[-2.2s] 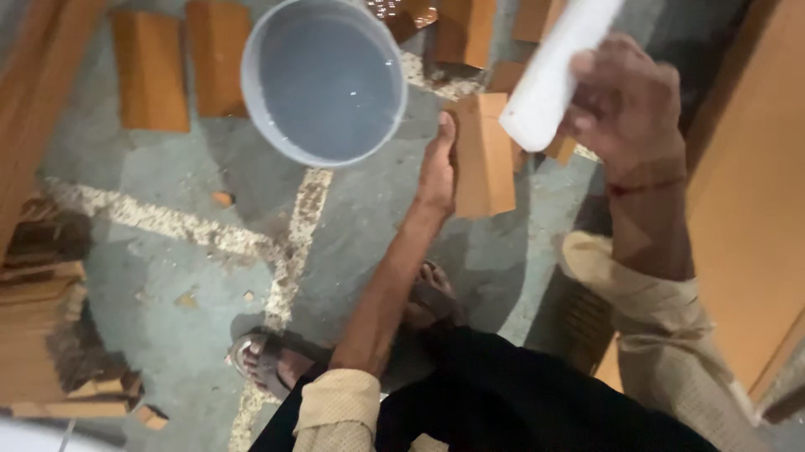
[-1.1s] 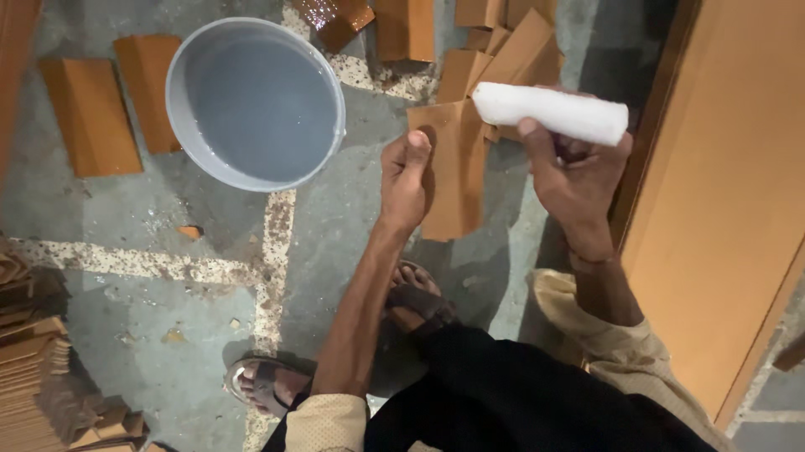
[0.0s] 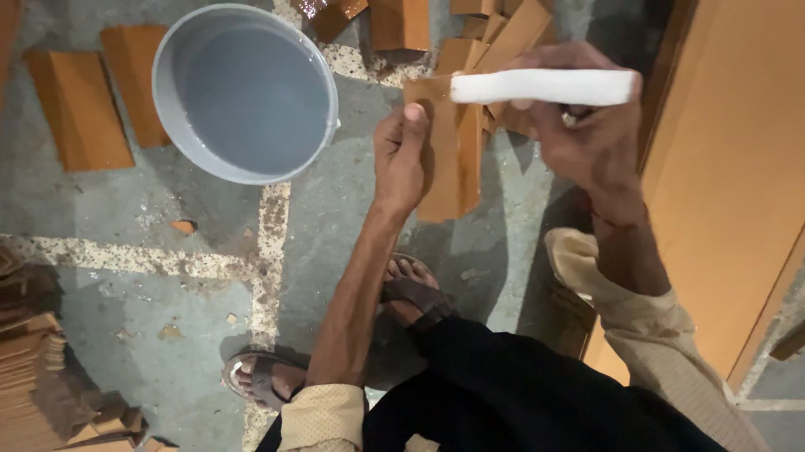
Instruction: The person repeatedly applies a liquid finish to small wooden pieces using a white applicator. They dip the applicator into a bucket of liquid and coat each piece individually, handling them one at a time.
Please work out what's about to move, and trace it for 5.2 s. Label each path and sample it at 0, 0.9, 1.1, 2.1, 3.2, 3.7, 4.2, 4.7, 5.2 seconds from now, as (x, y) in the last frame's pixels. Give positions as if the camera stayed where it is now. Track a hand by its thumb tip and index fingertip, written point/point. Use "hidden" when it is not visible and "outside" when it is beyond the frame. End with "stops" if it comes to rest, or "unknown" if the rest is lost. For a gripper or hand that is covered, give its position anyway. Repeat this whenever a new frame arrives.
white foam applicator: (543, 87) (530, 134) (519, 212) (620, 116) (529, 163) (531, 147) (538, 144) (611, 74) (562, 88)
brown angled wooden piece: (445, 148) (426, 137) (419, 122) (456, 99) (446, 109) (448, 104) (454, 103) (458, 107) (454, 120)
left hand: (413, 106)/(430, 131) (380, 108)/(415, 115) (365, 104)/(400, 96) (439, 159)/(440, 122) (439, 172)/(435, 137) (385, 157)/(424, 124) (401, 160)/(421, 132) (408, 166)/(422, 138) (415, 168)/(430, 150)
right hand: (533, 92)/(530, 78) (513, 146)/(505, 133) (517, 221)/(501, 206) (589, 121)/(612, 107) (508, 168)/(524, 142) (510, 155)/(520, 131) (516, 152)/(525, 129) (576, 77)/(606, 47) (563, 97)/(557, 79)

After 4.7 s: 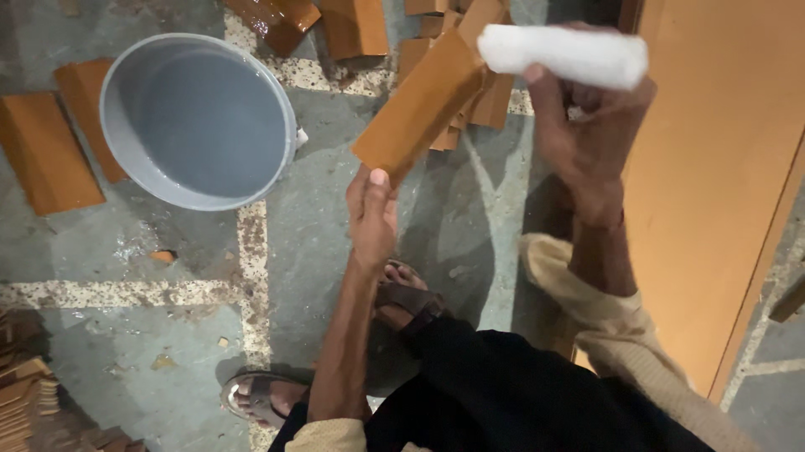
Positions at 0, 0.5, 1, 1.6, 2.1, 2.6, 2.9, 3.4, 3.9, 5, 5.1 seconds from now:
white foam applicator: (562, 55) (516, 74) (539, 67) (470, 125) (505, 106) (545, 87) (485, 130) (517, 91) (506, 69) (448, 187) (459, 182)
brown angled wooden piece: (419, 104) (420, 117) (423, 113) (411, 94) (420, 106) (408, 114) (405, 113) (399, 115) (405, 122) (405, 103) (411, 102)
left hand: (377, 172)/(388, 140) (386, 171)/(400, 150) (383, 178)/(400, 156) (361, 166)/(381, 136) (369, 166)/(391, 139) (350, 174)/(367, 146) (356, 175)/(371, 154) (352, 176)/(368, 152) (364, 179)/(370, 150) (369, 172)/(375, 144) (367, 170)/(377, 142)
right hand: (526, 63)/(553, 27) (518, 84)/(509, 67) (524, 86)/(525, 66) (448, 153)/(443, 133) (478, 119)/(486, 95) (515, 101)/(535, 78) (460, 139)/(458, 118) (498, 109)/(509, 90) (491, 81)/(500, 62) (447, 177)/(440, 160) (448, 180)/(441, 163)

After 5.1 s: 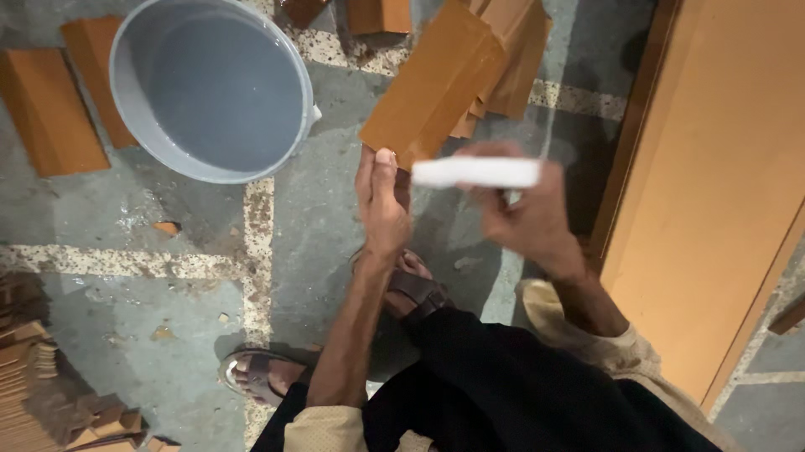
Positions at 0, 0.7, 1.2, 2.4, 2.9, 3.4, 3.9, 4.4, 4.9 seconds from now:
white foam applicator: (478, 172) (519, 111) (502, 124) (457, 163) (451, 160) (449, 169) (456, 169) (466, 157) (537, 78)
brown angled wooden piece: (433, 84) (427, 85) (423, 86) (428, 77) (418, 77) (419, 76) (412, 78) (412, 79) (417, 92)
left hand: (381, 152)/(393, 124) (382, 152)/(394, 122) (381, 151)/(388, 121) (378, 143)/(393, 117) (371, 139)/(388, 114) (370, 142)/(383, 112) (365, 141)/(383, 121) (366, 150)/(380, 124) (363, 149)/(378, 124)
right hand: (467, 169)/(461, 150) (495, 115)/(500, 96) (486, 129)/(482, 110) (457, 164)/(441, 142) (458, 169)/(444, 147) (456, 179)/(439, 148) (455, 160)/(444, 150) (462, 150)/(455, 131) (525, 94)/(527, 72)

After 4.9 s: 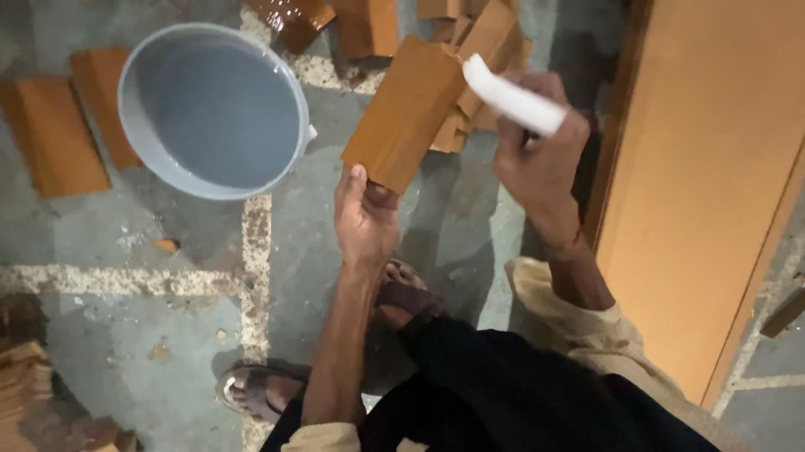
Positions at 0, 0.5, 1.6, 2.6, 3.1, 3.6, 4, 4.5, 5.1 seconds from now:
white foam applicator: (513, 98) (531, 120) (526, 27) (189, 102) (227, 76) (358, 86) (438, 172) (430, 176) (467, 150)
brown angled wooden piece: (404, 114) (345, 182) (299, 196) stops
brown angled wooden piece: (489, 40) (489, 40) (480, 58) (389, 181) (385, 190) (356, 206) (322, 224) stops
left hand: (354, 169)/(368, 145) (306, 204)/(319, 186) (465, 113)/(463, 105) (386, 157)/(396, 150) (386, 162)/(393, 151) (357, 165)/(358, 151) (345, 172)/(361, 165) (356, 178)/(378, 183) (351, 182)/(373, 197)
right hand: (504, 113)/(503, 93) (515, 133)/(525, 111) (556, 5)/(536, 13) (201, 115)/(184, 90) outside/(290, 30) (372, 46)/(382, 62) (439, 187)/(434, 163) (438, 182)/(430, 156) (451, 155)/(463, 141)

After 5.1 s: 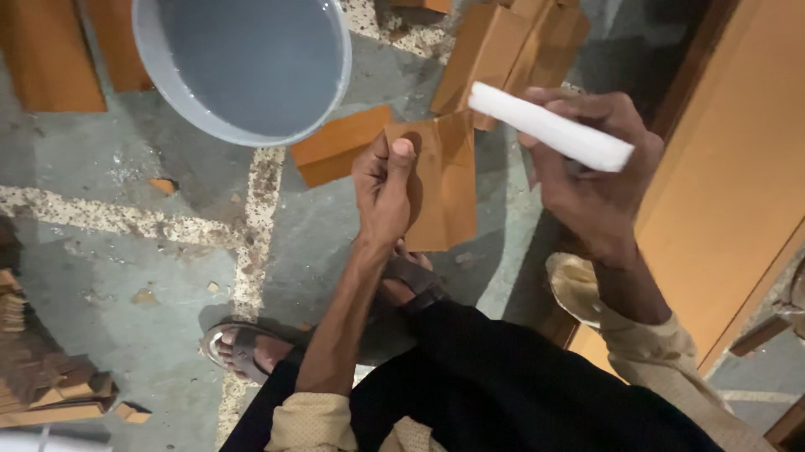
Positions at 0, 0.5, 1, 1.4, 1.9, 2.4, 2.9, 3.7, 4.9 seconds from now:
white foam applicator: (550, 127) (545, 133) (521, 155) (503, 235) (527, 105) (596, 199) (661, 132) (581, 157) (560, 170)
brown angled wooden piece: (435, 182) (432, 179) (432, 172) (412, 154) (409, 156) (411, 144) (438, 92) (443, 101) (462, 103)
left hand: (401, 142)/(416, 163) (401, 138)/(420, 146) (402, 136)/(417, 149) (368, 125)/(389, 141) (365, 130)/(387, 128) (350, 126)/(344, 92) (417, 166)/(407, 123) (433, 192)/(433, 162) (424, 198)/(437, 148)
right hand: (528, 130)/(549, 116) (523, 129)/(544, 114) (506, 156)/(517, 135) (510, 243)/(505, 225) (516, 109)/(527, 80) (574, 218)/(574, 193) (622, 141)/(650, 124) (560, 163)/(578, 143) (536, 175)/(556, 159)

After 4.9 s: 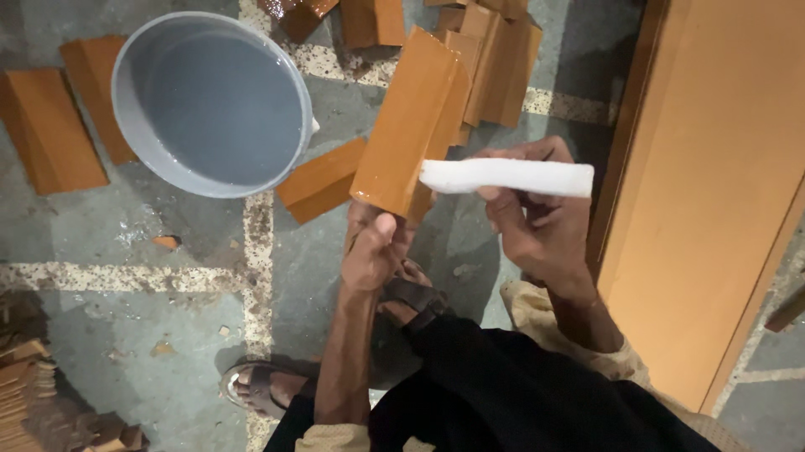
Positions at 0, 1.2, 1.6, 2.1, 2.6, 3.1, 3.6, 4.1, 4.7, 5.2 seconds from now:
white foam applicator: (507, 177) (480, 178) (489, 144) (527, 101) (551, 84) (583, 101) (480, 185) (228, 108) (248, 78) (466, 53)
brown angled wooden piece: (411, 126) (413, 106) (414, 102) (402, 115) (414, 117) (421, 119) (424, 106) (450, 69) (418, 91) (402, 94)
left hand: (387, 220)/(397, 169) (389, 190)/(407, 173) (393, 185)/(405, 161) (369, 193)/(381, 163) (365, 195)/(376, 169) (374, 196)/(385, 165) (384, 178)/(397, 160) (401, 158)/(412, 141) (408, 154)/(412, 133) (399, 170)/(397, 155)
right hand: (484, 186)/(501, 167) (467, 181)/(470, 161) (469, 150)/(471, 133) (501, 111)/(514, 97) (537, 86)/(551, 77) (557, 92)/(579, 76) (476, 180)/(469, 172) (242, 128)/(223, 95) (270, 40)/(273, 34) (456, 78)/(465, 73)

